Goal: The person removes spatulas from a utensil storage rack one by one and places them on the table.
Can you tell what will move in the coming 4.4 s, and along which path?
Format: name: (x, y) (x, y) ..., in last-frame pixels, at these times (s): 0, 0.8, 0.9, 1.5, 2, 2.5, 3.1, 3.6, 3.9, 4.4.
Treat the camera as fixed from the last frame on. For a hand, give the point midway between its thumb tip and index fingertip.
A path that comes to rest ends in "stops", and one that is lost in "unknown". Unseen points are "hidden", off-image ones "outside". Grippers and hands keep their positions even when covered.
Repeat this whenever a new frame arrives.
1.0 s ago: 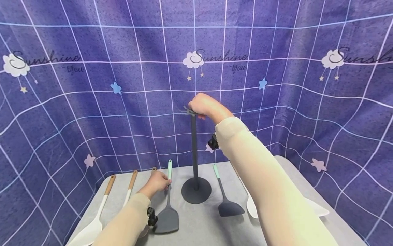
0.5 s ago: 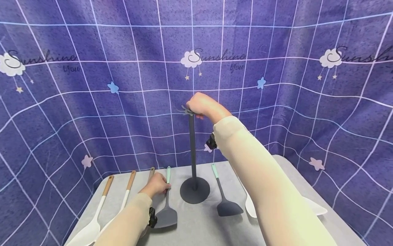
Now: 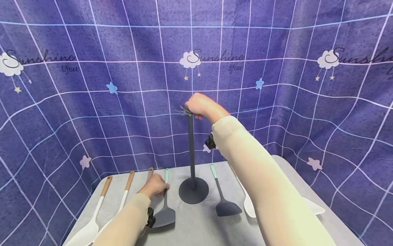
left hand: (162, 188) (151, 165) (151, 163) (152, 144) (157, 143) (166, 149) (169, 154) stops
right hand: (186, 109) (184, 108) (183, 107) (200, 103) (203, 117) (201, 135) (198, 148) (195, 151) (196, 151) unknown

